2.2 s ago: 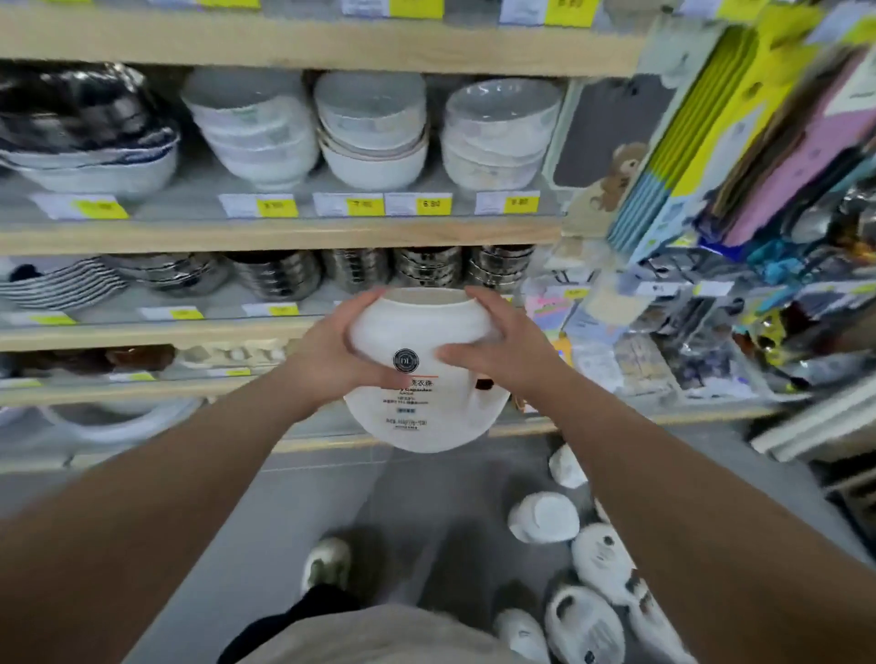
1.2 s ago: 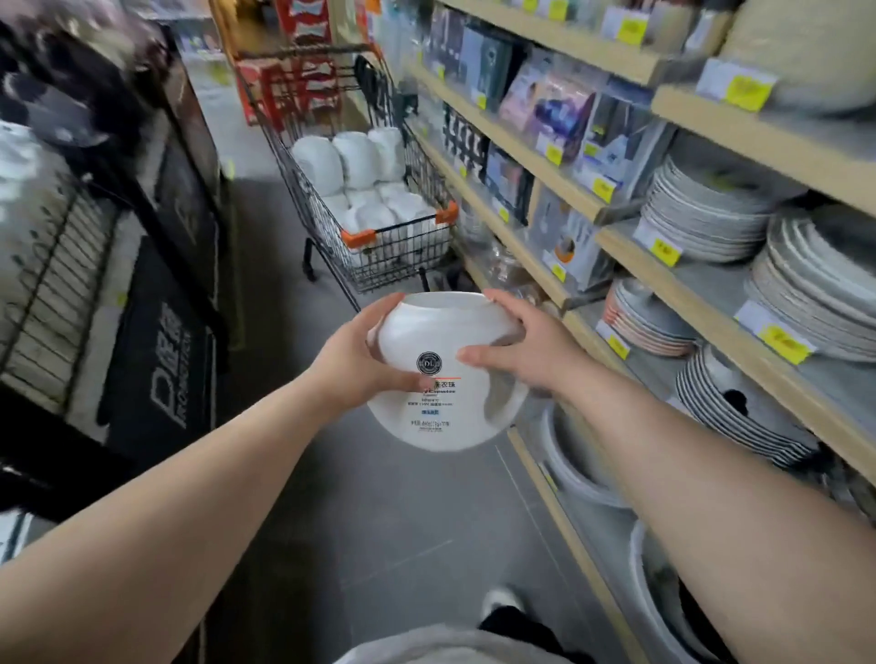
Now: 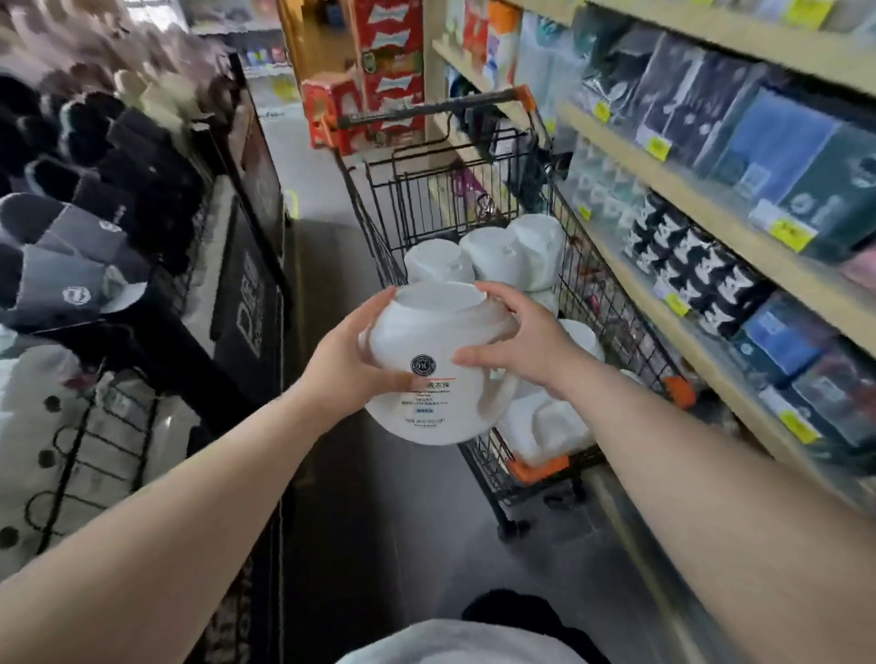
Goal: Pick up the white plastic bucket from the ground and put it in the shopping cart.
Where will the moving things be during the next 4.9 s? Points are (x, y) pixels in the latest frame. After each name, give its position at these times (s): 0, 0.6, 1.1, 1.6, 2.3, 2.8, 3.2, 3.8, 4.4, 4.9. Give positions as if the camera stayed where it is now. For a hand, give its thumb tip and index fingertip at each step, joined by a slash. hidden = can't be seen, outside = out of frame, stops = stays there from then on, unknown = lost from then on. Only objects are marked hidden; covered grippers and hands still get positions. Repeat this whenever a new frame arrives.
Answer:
white plastic detergent bucket: (439, 363) (543, 295) (579, 294) (580, 298) (584, 308) stops
left hand: (427, 387)/(395, 288) (530, 288)/(536, 233) (549, 287)/(578, 252) (554, 291)/(581, 257) (758, 623)/(826, 623) unknown
right hand: (456, 356)/(474, 285) (554, 284)/(587, 249) (562, 289)/(613, 267) (582, 289)/(616, 284) outside unknown

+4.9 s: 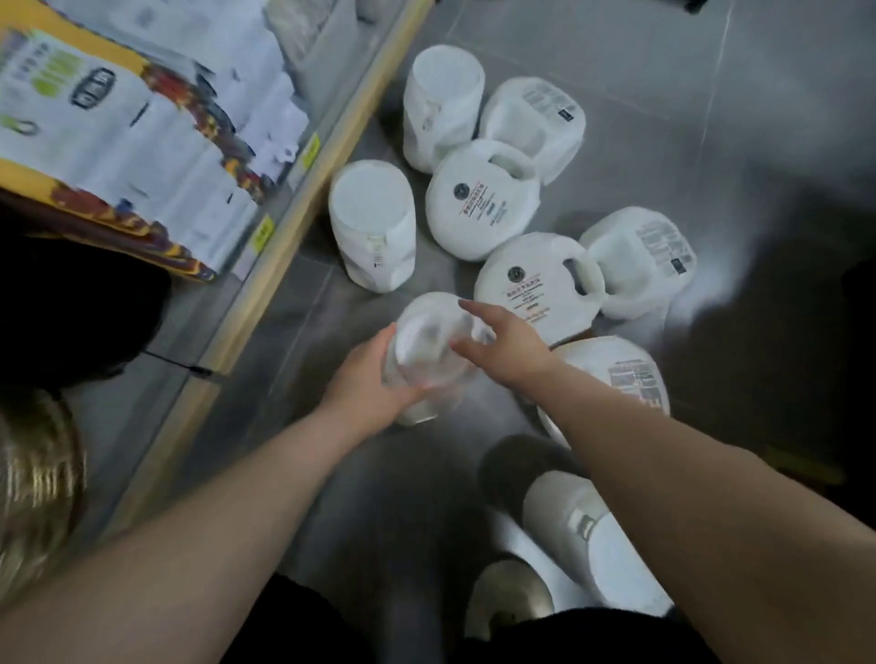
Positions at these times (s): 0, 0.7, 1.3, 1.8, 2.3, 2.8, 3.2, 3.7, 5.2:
white plastic detergent bucket: (431, 356) (413, 343) hidden hidden hidden hidden hidden hidden hidden
left hand: (444, 386)/(403, 323) (409, 379)/(363, 276) unknown
right hand: (449, 339)/(460, 301) (403, 321)/(453, 257) unknown

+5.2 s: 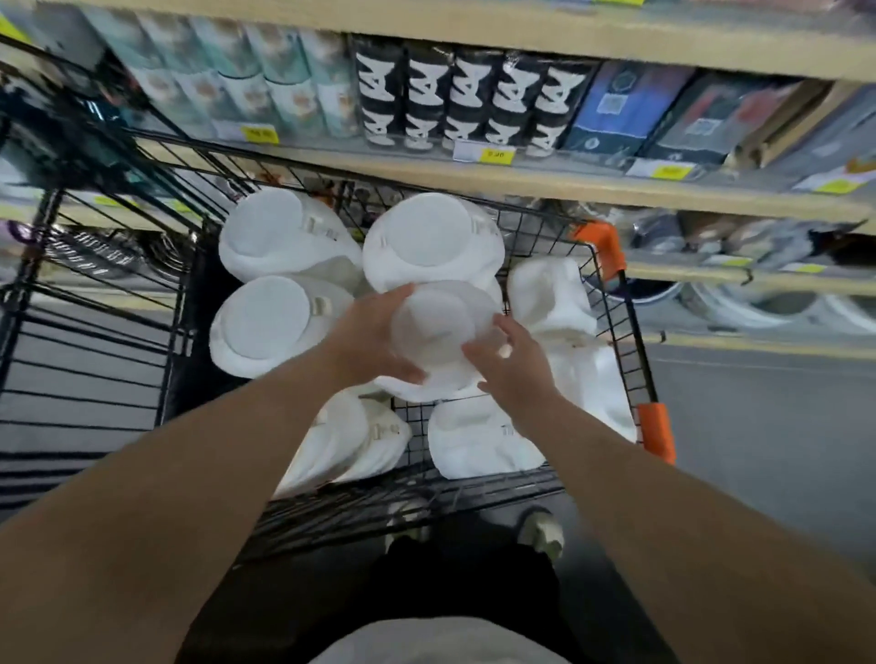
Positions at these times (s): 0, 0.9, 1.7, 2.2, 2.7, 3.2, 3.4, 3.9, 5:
white plastic detergent bucket: (438, 340) (384, 318) stops
left hand: (427, 380)/(420, 290) outside outside outside outside outside outside outside outside
right hand: (465, 344)/(492, 314) outside outside outside outside outside outside outside outside

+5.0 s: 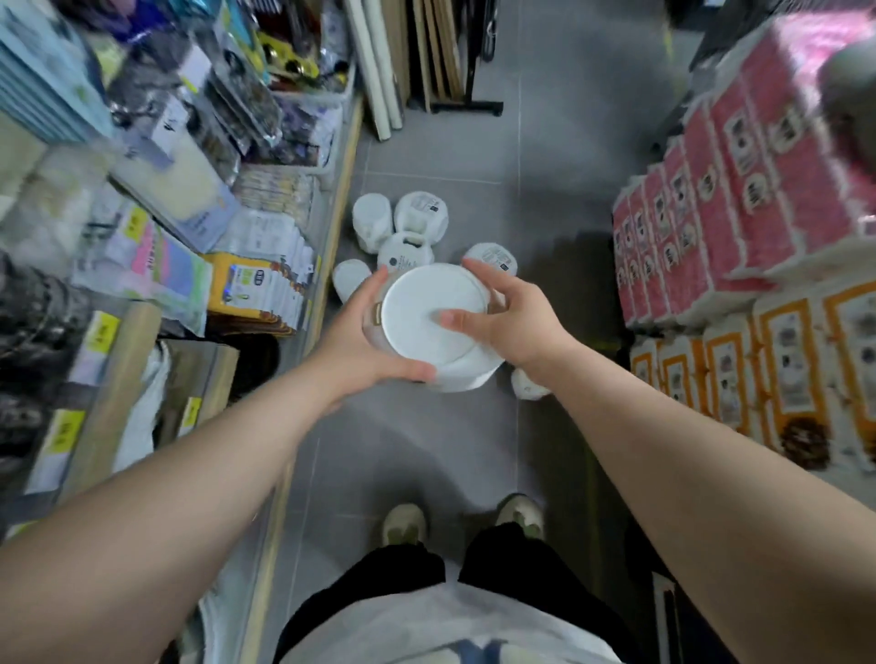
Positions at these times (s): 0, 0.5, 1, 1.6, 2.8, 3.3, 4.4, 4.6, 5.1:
white plastic detergent bucket: (438, 326) (266, 292) outside hidden hidden hidden hidden hidden hidden
left hand: (436, 377)/(392, 267) (272, 341)/(140, 262) outside unknown
right hand: (438, 316)/(458, 263) (229, 269)/(223, 208) outside unknown

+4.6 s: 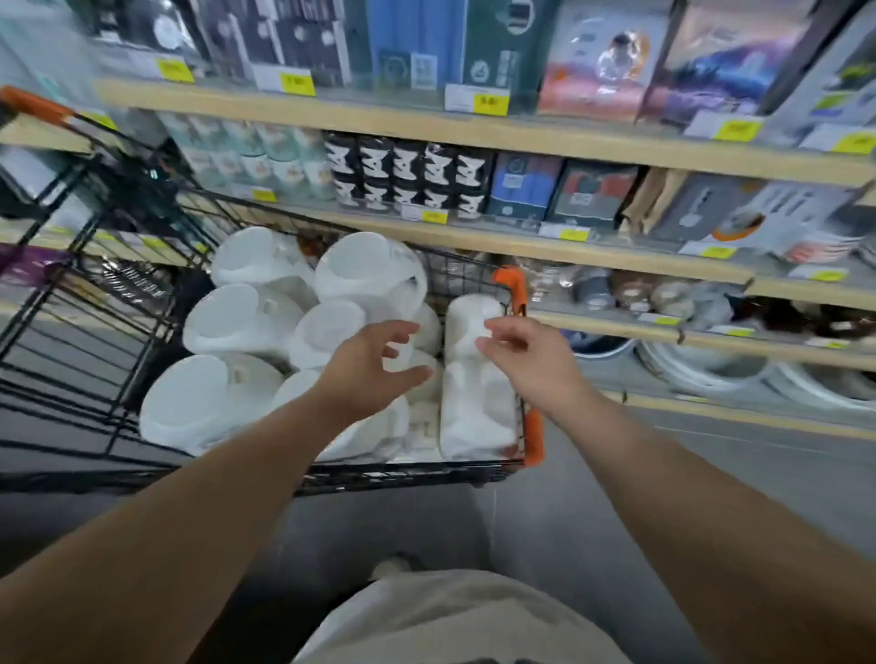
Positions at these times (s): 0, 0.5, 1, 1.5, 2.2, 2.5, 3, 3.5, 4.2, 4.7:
left hand: (432, 369)/(419, 329) outside outside outside outside outside outside outside outside outside
right hand: (476, 339)/(482, 326) outside outside outside outside outside outside outside outside outside

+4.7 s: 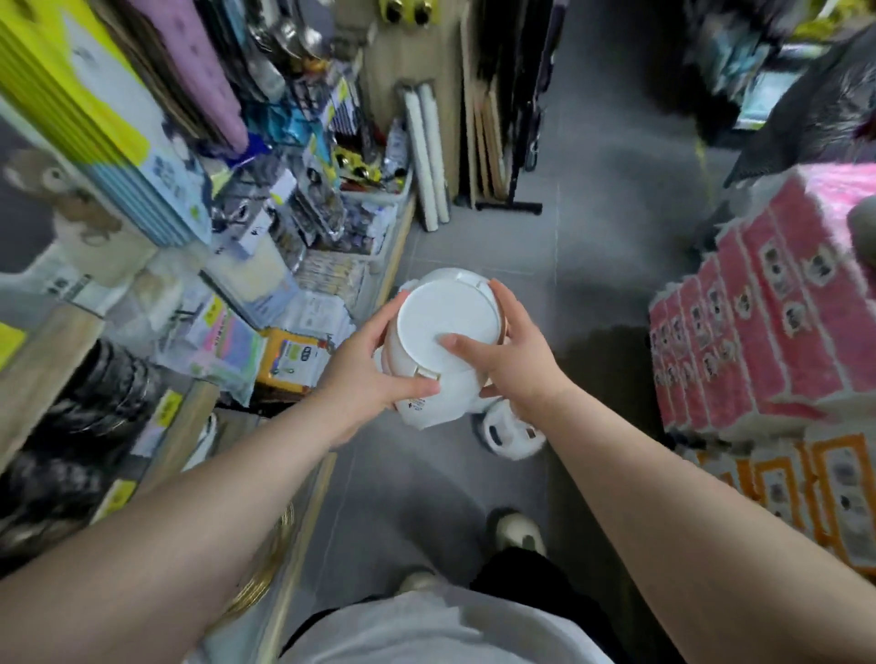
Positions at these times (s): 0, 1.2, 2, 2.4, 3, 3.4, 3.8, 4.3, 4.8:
white plastic detergent bucket: (441, 345) outside hidden hidden hidden hidden hidden hidden hidden

